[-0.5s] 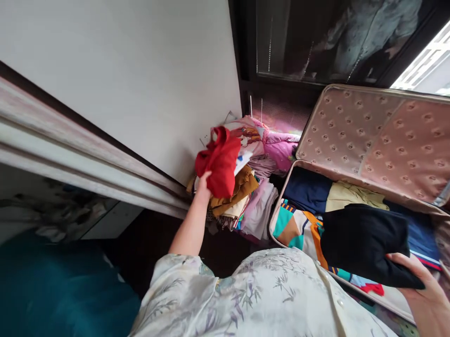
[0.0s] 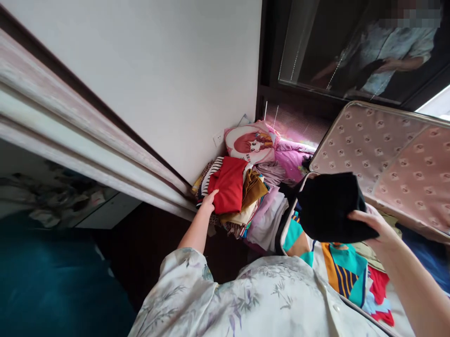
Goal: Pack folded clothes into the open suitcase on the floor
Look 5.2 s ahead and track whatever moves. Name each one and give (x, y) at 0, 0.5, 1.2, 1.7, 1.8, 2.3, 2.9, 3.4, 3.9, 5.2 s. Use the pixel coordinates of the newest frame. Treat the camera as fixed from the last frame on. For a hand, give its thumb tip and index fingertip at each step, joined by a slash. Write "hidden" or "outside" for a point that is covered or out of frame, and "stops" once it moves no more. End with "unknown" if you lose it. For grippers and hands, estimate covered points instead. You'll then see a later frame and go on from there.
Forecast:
red folded garment: (229, 183) (225, 183) (219, 182) stops
black folded garment: (332, 208) (236, 188) stops
teal and orange patterned garment: (330, 262) (330, 262) (319, 252) (302, 252) (304, 253) (312, 260) (312, 247) (312, 247) (316, 254) (266, 208)
right hand: (346, 215)/(344, 207) (252, 216)/(240, 205) (355, 272)/(360, 269) (323, 279)/(318, 264) (323, 281)/(315, 265) unknown

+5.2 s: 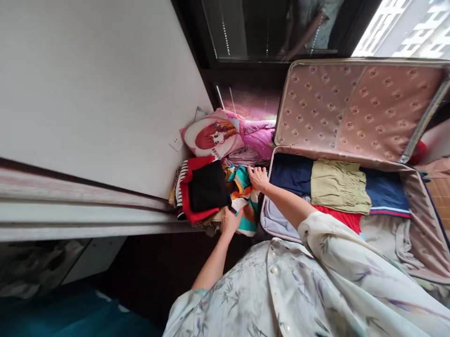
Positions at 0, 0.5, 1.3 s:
khaki shorts: (340, 186) (340, 186) (343, 178)
left hand: (240, 210)/(229, 206) (253, 209)/(252, 202) (298, 221)/(294, 220)
right hand: (251, 176)/(248, 167) (302, 193)/(305, 183) (341, 186)/(335, 184)

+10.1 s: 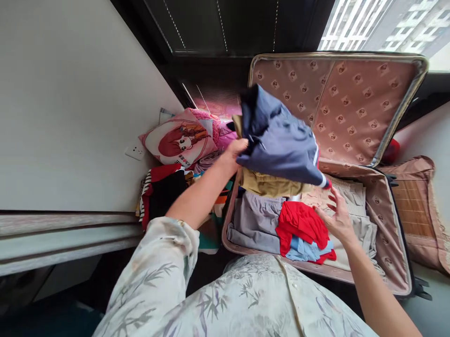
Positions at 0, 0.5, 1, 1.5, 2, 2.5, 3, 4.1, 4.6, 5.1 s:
red and light blue garment: (304, 232) (304, 232) (304, 232) (301, 231) (315, 239) (313, 248) (305, 244) (310, 248) outside outside
right hand: (314, 206)/(329, 186) (303, 219)/(314, 203) (294, 219)/(297, 207) (292, 229)/(295, 204) (321, 228)/(322, 230) (309, 241)/(307, 227) (306, 245)/(298, 225) (308, 249)/(296, 230) outside outside

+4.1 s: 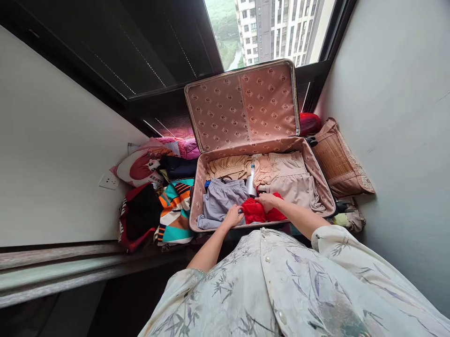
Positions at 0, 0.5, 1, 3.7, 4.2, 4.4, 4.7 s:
red and light blue garment: (262, 209) (329, 160) (368, 215) (352, 209) stops
peach garment: (262, 170) (262, 170) (262, 170) hidden (340, 188) (346, 189) (346, 189)
left hand: (243, 215)/(244, 211) (243, 213)/(244, 210) (243, 214)/(244, 212) (219, 207)/(219, 203) (218, 228)/(210, 210) (212, 221)/(212, 210) (212, 202)/(213, 197)
right hand: (268, 214)/(257, 204) (345, 160)/(344, 150) (369, 213)/(380, 205) unknown

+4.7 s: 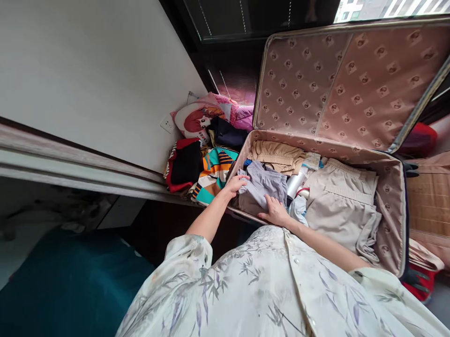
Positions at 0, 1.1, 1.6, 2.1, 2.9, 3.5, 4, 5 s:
lavender-gray shorts: (263, 190) (267, 181) (270, 169) (264, 180) (264, 160) (234, 143) (212, 130) (212, 130)
tan ruched garment: (277, 155) (277, 155) (309, 158) (271, 165) (277, 129) (249, 136) (228, 142) (228, 142)
left hand: (248, 185)/(250, 179) (251, 155)/(261, 155) (275, 148)/(275, 143) (266, 160)/(269, 162) (256, 134)/(255, 136) unknown
right hand: (263, 212)/(264, 203) (292, 166)/(288, 164) (285, 154)/(287, 149) (280, 169)/(279, 169) (304, 161)/(308, 150) (306, 187)/(309, 184) (341, 208)/(343, 203) (333, 244)/(330, 230)

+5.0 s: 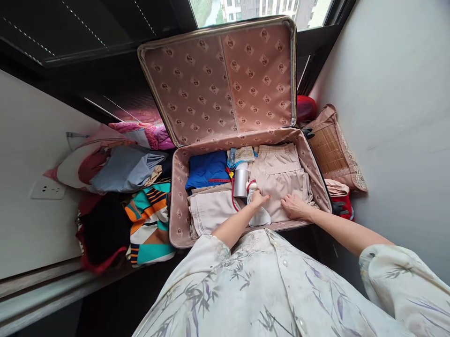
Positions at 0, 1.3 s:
right hand: (292, 216)/(285, 205) (280, 177)/(277, 174)

